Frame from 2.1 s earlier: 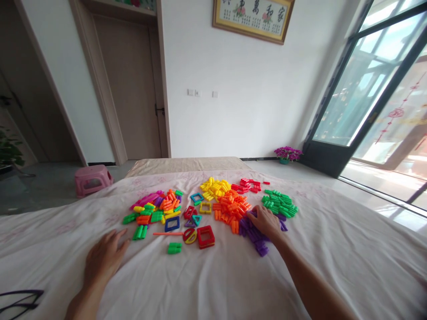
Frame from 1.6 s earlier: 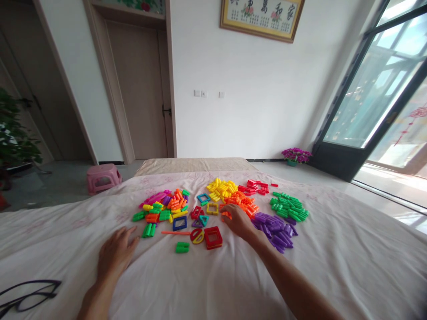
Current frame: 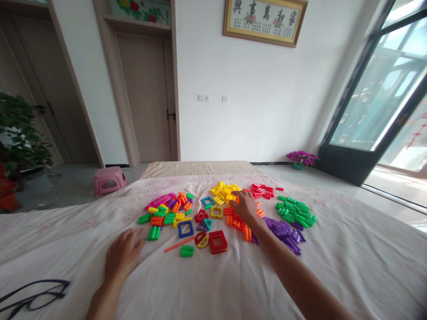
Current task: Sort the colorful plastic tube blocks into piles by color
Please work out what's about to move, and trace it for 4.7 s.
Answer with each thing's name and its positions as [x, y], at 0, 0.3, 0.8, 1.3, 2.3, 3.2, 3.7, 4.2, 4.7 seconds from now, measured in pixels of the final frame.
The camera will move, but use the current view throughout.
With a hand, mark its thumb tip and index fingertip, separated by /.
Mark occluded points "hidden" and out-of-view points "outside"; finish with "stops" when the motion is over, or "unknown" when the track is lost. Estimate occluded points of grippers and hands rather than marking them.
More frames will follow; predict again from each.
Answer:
orange tube block: [186, 206] [186, 206] [186, 205] [214, 199] hidden hidden hidden hidden hidden
right hand: [233, 200]/[233, 193] [198, 210]/[192, 206] [192, 212]/[189, 208] [217, 198]/[216, 198] [186, 205]/[183, 203] [241, 197]/[238, 195] [190, 208]/[183, 204] [186, 208]/[183, 206] [237, 202]/[234, 199]

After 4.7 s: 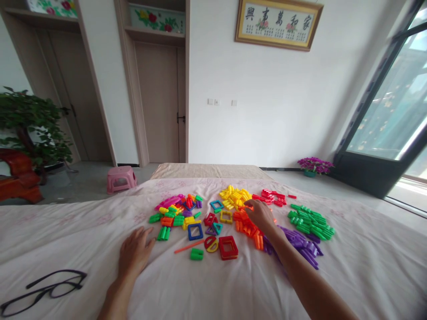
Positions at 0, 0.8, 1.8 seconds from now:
right hand: [248, 208]/[245, 204] [171, 227]/[166, 224] [237, 223]/[232, 218]

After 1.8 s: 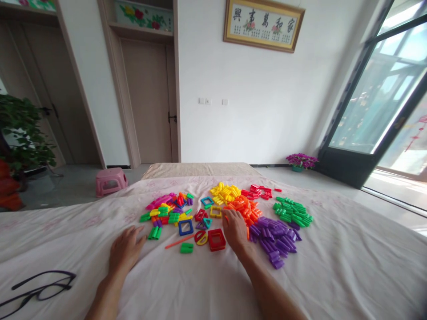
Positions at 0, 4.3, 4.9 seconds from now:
left hand: [142, 235]/[142, 227] [153, 236]/[153, 227] [157, 236]/[150, 227]
right hand: [225, 216]/[220, 212] [273, 204]/[271, 206] [163, 228]/[164, 225]

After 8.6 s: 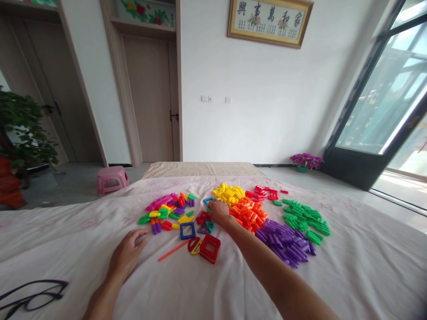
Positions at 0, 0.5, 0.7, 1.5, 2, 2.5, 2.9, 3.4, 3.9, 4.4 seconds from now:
small green tube block: [190, 214] [190, 214] [190, 214] [190, 214] [190, 214] [199, 206] [270, 198] hidden hidden hidden
right hand: [211, 209]/[209, 208] [222, 198]/[223, 198] [252, 194]/[252, 194] [199, 214]/[195, 213] [194, 214]/[191, 216] [201, 209]/[200, 205] [270, 199]/[271, 197] [241, 200]/[237, 198] [183, 220]/[179, 216] [185, 215]/[182, 211]

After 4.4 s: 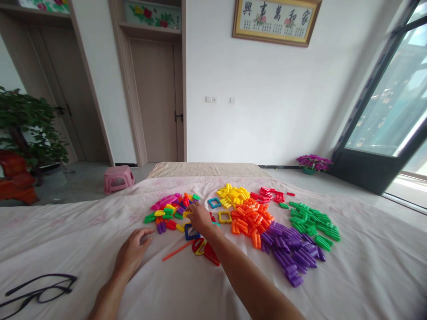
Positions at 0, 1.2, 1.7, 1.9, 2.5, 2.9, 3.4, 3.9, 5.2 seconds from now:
yellow tube block: hidden [194, 219] [183, 226] [175, 231] [232, 194] hidden hidden hidden hidden
yellow tube block: hidden [187, 220] [174, 227] [166, 233] [163, 232] [166, 234] [175, 228] [231, 192] hidden
small yellow tube block: [180, 228] [180, 228] [180, 228] [180, 228] [180, 228] [180, 228] [180, 228] [180, 228] [229, 189]
left hand: [150, 235]/[153, 231] [151, 236]/[154, 232] [162, 235]/[162, 227] unknown
right hand: [189, 215]/[187, 212] [198, 221]/[196, 219] [185, 227]/[186, 226] [178, 233]/[181, 232] [232, 196]/[231, 194] [195, 218]/[193, 220] [183, 226]/[184, 228] [231, 195]/[230, 194] [229, 193]/[229, 191]

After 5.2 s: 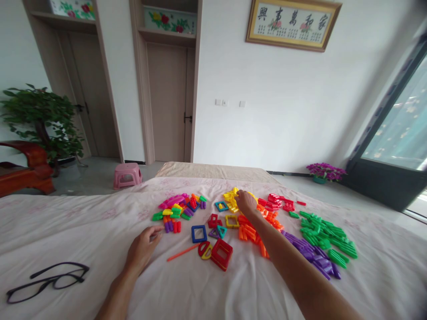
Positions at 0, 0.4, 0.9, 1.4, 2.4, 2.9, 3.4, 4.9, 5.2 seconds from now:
green tube block: [203, 198] [203, 198] [202, 200] [199, 201] [278, 200] hidden hidden hidden hidden
small yellow tube block: hidden hidden hidden [221, 207] [221, 207] [221, 207] [221, 207] [219, 204] [228, 193]
right hand: [236, 197]/[236, 195] [214, 203]/[211, 198] [203, 205]/[204, 202] [202, 207]/[200, 198] [277, 201]/[276, 200] [249, 201]/[244, 199] [190, 210]/[187, 204] [220, 206]/[219, 206] [230, 197]/[227, 191]

